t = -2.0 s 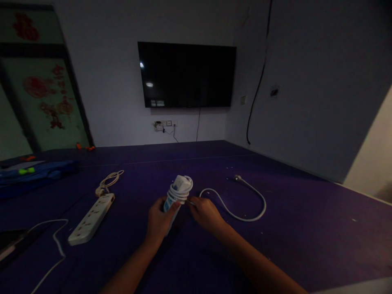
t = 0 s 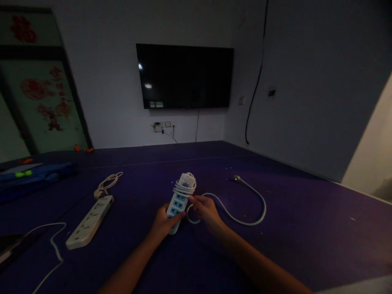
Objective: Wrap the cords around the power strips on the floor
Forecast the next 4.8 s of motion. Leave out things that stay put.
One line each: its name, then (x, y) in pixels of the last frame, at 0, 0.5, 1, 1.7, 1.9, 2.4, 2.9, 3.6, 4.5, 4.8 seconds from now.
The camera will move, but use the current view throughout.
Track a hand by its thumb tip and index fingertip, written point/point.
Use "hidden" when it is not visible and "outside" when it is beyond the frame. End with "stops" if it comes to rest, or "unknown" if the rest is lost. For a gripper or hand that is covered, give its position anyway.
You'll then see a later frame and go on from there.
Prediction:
white power strip with blue sockets: (181, 199) (177, 194) (177, 192) (185, 196) (188, 196) (192, 197) (184, 201) (172, 191) (179, 190) (185, 191)
left hand: (184, 212)/(180, 205) (180, 208)/(175, 204) (170, 205)/(167, 197) (169, 206)/(174, 196) (173, 206)/(178, 196) (187, 215)/(184, 197) (185, 215)/(183, 210) (175, 201)/(171, 202) (167, 201)/(167, 191) (174, 207)/(176, 194)
right hand: (191, 196)/(189, 204) (191, 194)/(185, 210) (182, 204)/(188, 214) (181, 205)/(188, 219) (183, 202)/(188, 216) (192, 196)/(193, 208) (186, 202)/(184, 206) (187, 199)/(193, 209) (182, 203)/(186, 218) (183, 200)/(189, 216)

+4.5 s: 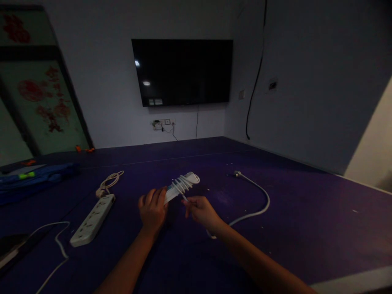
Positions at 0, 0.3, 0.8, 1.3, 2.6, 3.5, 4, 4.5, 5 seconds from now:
white power strip with blue sockets: (179, 187) (185, 188) (188, 186) (187, 186) (184, 196) (174, 187) (178, 185) (182, 187) (188, 191)
left hand: (167, 198)/(167, 188) (174, 204)/(176, 191) (173, 204)/(181, 191) (171, 203)/(180, 191) (171, 194)/(193, 211) (171, 193)/(175, 199) (179, 200)/(176, 200) (181, 204)/(172, 194) (181, 207)/(172, 192)
right hand: (182, 200)/(186, 214) (183, 197)/(189, 212) (188, 193)/(194, 210) (185, 196)/(190, 208) (190, 191)/(193, 202) (191, 190)/(188, 199) (188, 194)/(187, 206) (183, 201)/(184, 211) (185, 196)/(191, 213)

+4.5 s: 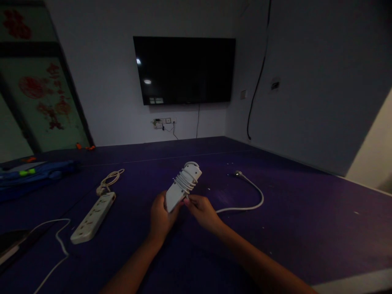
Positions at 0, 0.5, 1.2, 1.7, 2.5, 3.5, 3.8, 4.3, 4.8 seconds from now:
white power strip with blue sockets: (183, 186) (189, 190) (186, 192) (171, 183) (183, 187) (189, 190) (189, 190) (183, 198) (169, 187)
left hand: (182, 203)/(172, 194) (181, 206)/(173, 191) (167, 194)/(190, 212) (164, 192)/(176, 196) (183, 204)/(177, 198) (186, 211)/(177, 191) (173, 196)/(175, 191) (171, 205)/(186, 211) (168, 198)/(175, 196)
right hand: (184, 200)/(184, 210) (185, 195)/(192, 213) (190, 192)/(193, 208) (190, 192)/(189, 205) (196, 189)/(193, 202) (186, 197)/(185, 199) (190, 193)/(190, 201) (186, 198)/(189, 210) (192, 192)/(196, 211)

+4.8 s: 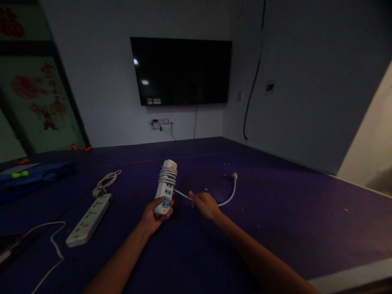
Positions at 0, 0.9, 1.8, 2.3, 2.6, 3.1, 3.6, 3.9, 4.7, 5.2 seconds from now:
white power strip with blue sockets: (166, 187) (178, 184) (188, 189) (185, 190) (182, 194) (159, 180) (171, 184) (176, 185) (183, 190) (191, 205)
left hand: (166, 198)/(172, 196) (182, 204)/(177, 194) (178, 207)/(173, 188) (164, 191)/(179, 197) (168, 199)/(183, 210) (156, 189)/(164, 191) (168, 193)/(170, 201) (176, 199)/(172, 196) (175, 205)/(169, 192) (183, 219)/(182, 202)
right hand: (189, 192)/(193, 211) (195, 187)/(193, 200) unknown

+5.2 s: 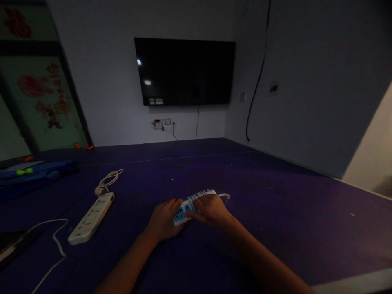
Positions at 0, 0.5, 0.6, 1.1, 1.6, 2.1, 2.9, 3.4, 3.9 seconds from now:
white power strip with blue sockets: (194, 206) (211, 232) (215, 240) (215, 233) (195, 195) (173, 184) (178, 188) (188, 195) (187, 192)
left hand: (185, 220)/(184, 202) (196, 249)/(195, 239) (198, 258)/(196, 247) (198, 255)/(197, 235) (186, 217)/(184, 203) (174, 198)/(169, 195) (176, 203)/(169, 195) (181, 210)/(176, 197) (184, 209)/(177, 201)
right hand: (187, 215)/(195, 210) (202, 198)/(215, 205) (209, 207)/(214, 207) (199, 210)/(201, 209) (194, 195)/(194, 205) (195, 204)/(192, 202) (193, 204)/(184, 202) (192, 207)/(180, 200) unknown

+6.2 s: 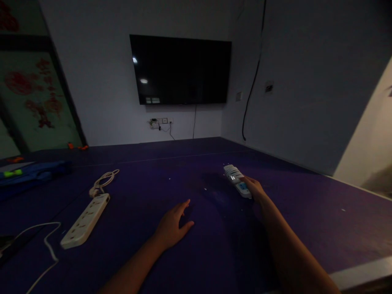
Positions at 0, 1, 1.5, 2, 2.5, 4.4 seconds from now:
left hand: (191, 223)/(191, 200) (191, 223)/(191, 200) (192, 223)/(191, 201) (191, 222)/(191, 201) (192, 223)/(191, 201) (126, 185)/(111, 176)

